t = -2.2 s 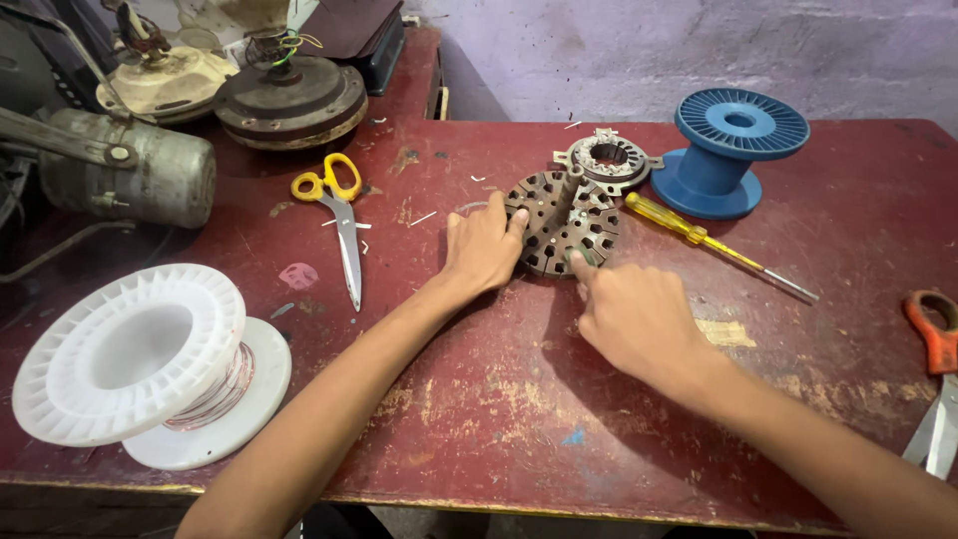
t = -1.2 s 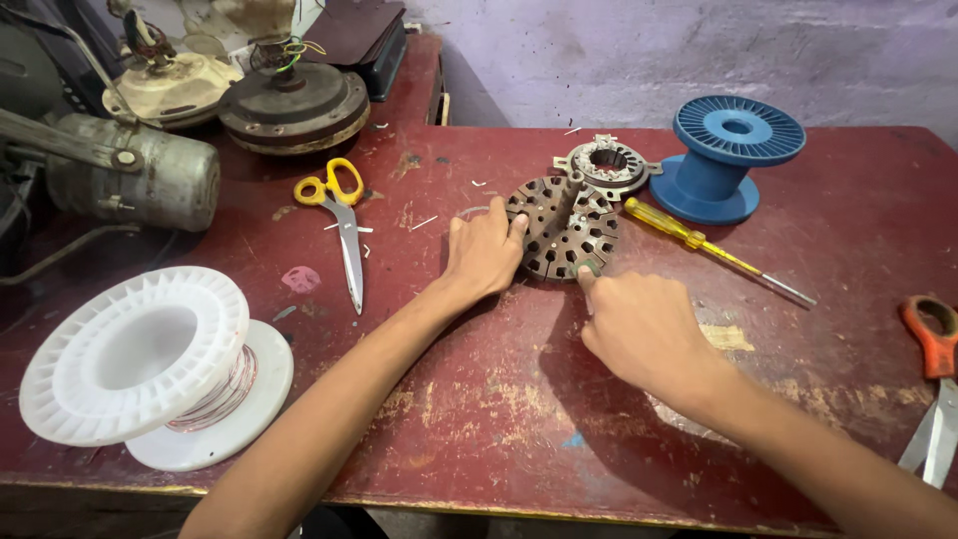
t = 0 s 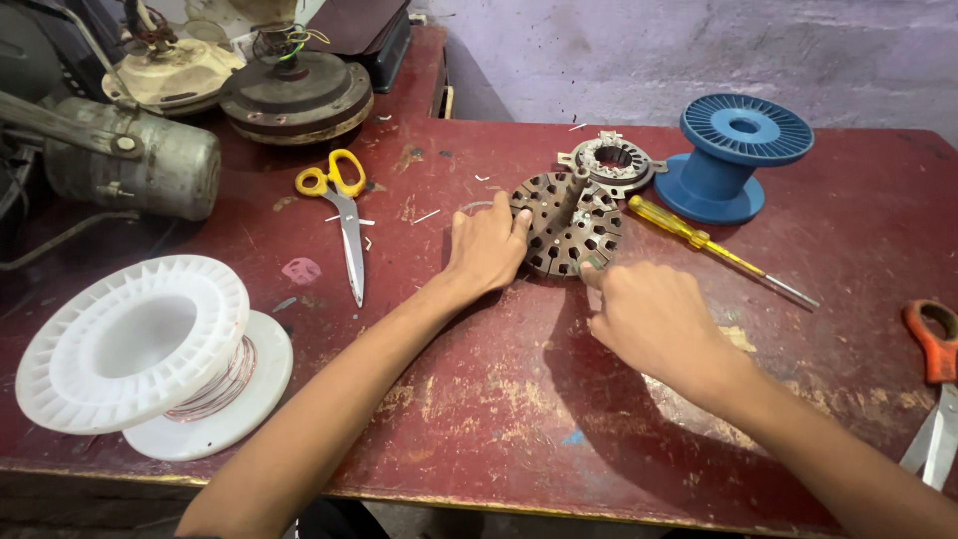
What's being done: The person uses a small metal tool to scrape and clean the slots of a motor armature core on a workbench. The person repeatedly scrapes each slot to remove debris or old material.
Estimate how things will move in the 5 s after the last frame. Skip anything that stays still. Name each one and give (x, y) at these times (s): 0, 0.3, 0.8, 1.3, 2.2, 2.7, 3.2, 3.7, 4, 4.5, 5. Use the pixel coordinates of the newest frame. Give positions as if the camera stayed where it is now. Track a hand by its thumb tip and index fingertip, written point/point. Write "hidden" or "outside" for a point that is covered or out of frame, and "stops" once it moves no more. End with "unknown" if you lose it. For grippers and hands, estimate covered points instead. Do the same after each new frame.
small grey-green scraping piece: (590, 264) (587, 262) (586, 257) (580, 271) (581, 270) (580, 274) (598, 243) (571, 251) (603, 234) stops
left hand: (526, 212)/(505, 213) (526, 212)/(506, 212) (525, 213)/(505, 214) (525, 212)/(505, 214) (524, 210)/(505, 213) (524, 212)/(504, 215) (525, 211)/(504, 209) (524, 213)/(505, 215) (524, 213)/(502, 213) (507, 189)/(500, 236) (502, 201)/(492, 183)
right hand: (606, 303)/(585, 271) (599, 288)/(602, 291) (607, 283)/(582, 243) (623, 302)/(584, 273) (615, 311)/(588, 267) (604, 299)/(583, 271) (616, 279)/(601, 245) (610, 290)/(563, 236) (629, 265)/(604, 236) (636, 269)/(608, 225) (637, 264)/(614, 221)

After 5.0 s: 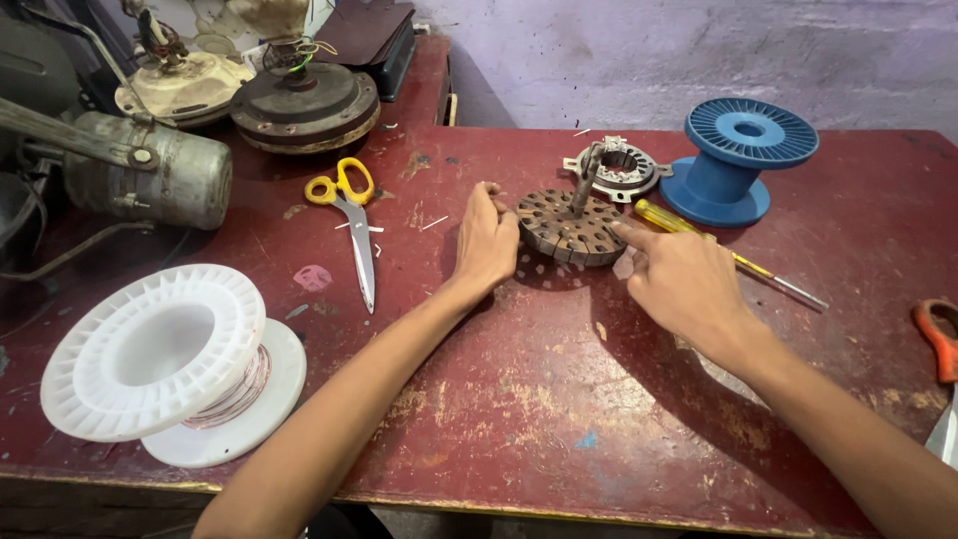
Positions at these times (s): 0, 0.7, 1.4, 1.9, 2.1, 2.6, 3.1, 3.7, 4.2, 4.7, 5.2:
small grey-green scraping piece: (614, 232) (577, 256) (619, 227) (624, 221) (548, 277) (550, 273) (547, 277) (602, 239) (577, 255) (571, 251) (562, 264)
left hand: (507, 206)/(497, 188) (525, 220)/(505, 224) (526, 220)/(508, 221) stops
right hand: (643, 267)/(619, 224) (619, 285)/(580, 249) (643, 256)/(613, 217) (638, 245)/(621, 215) (593, 315)/(549, 272) (593, 310)/(551, 270) (600, 314)/(553, 278) (634, 277)/(606, 246) (623, 290)/(583, 257) (624, 293)/(580, 250) (604, 294)/(561, 255)

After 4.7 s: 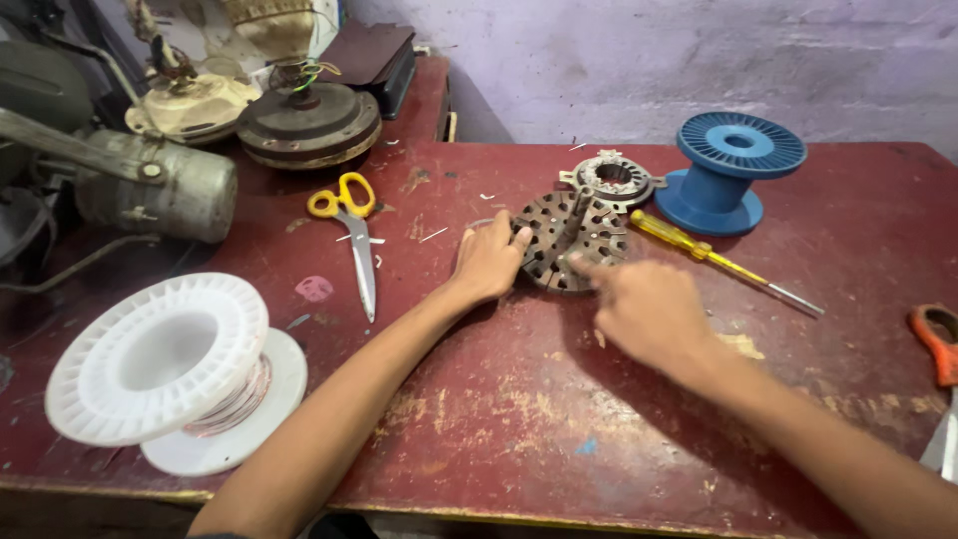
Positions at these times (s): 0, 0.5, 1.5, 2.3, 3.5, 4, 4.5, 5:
small grey-green scraping piece: (569, 262) (560, 274) (570, 271) (579, 264) (588, 244) (595, 257) (566, 268) (576, 258)
left hand: (527, 229)/(508, 228) (525, 229)/(508, 229) (525, 231)/(510, 228) (525, 230)/(510, 228) (525, 222)/(510, 249) (513, 208)/(504, 236) (536, 225)/(518, 255) (532, 227)/(513, 259)
right hand: (621, 302)/(578, 261) (602, 303)/(559, 266) (614, 307)/(577, 272) (618, 300)/(576, 263) (620, 267)/(590, 241) (631, 279)/(600, 258) (599, 294)/(563, 270) (610, 300)/(570, 263)

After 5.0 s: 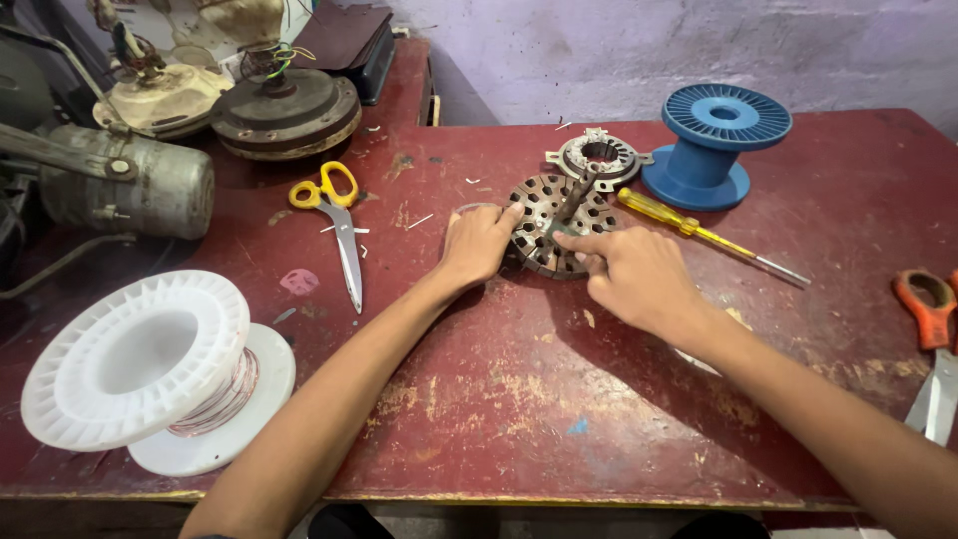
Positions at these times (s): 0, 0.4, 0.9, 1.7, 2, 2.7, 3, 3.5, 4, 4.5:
small grey-green scraping piece: (561, 237) (544, 246) (544, 245) (536, 252) (562, 241) (562, 248) (578, 235) (565, 247) (557, 254) (555, 253)
right hand: (596, 277)/(555, 242) (582, 268)/(540, 247) (576, 274)/(537, 249) (575, 280)/(533, 256) (599, 273)/(559, 246) (600, 272)/(570, 258) (620, 275)/(577, 232) (609, 279)/(562, 243) (596, 285)/(549, 249) (591, 285)/(548, 248)

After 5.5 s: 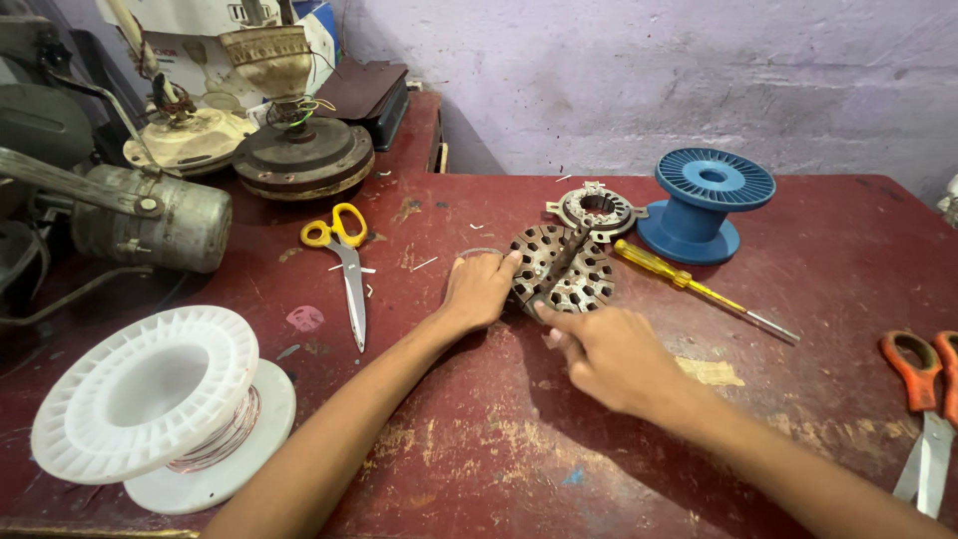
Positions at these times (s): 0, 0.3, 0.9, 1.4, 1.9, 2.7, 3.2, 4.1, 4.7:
small grey-green scraping piece: (537, 305) (589, 277) (551, 298) (533, 304) (551, 299) (556, 299) (555, 300) (572, 288) (552, 298)
right hand: (576, 339)/(534, 299) (611, 304)/(587, 273) (590, 329)/(546, 293) (567, 333)/(527, 294) (593, 329)/(553, 296) (595, 332)/(546, 293) (588, 330)/(550, 290) (602, 316)/(573, 289) (580, 323)/(544, 291)

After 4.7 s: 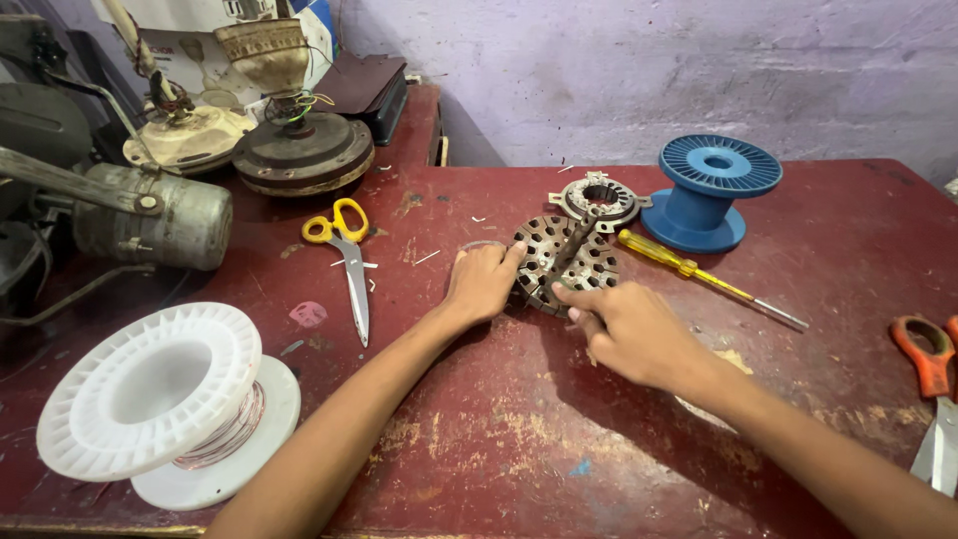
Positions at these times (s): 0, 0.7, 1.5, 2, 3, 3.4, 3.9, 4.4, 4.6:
small grey-green scraping piece: (558, 289) (556, 287) (556, 290) (557, 291) (573, 285) (575, 277) (544, 296) (544, 302) (568, 281)
right hand: (587, 314)/(550, 282) (590, 312)/(557, 289) (591, 317)/(553, 288) (595, 314)/(554, 289) (600, 302)/(569, 283) (592, 294)/(566, 262) (579, 318)/(544, 290) (580, 324)/(533, 296) (602, 299)/(573, 283)

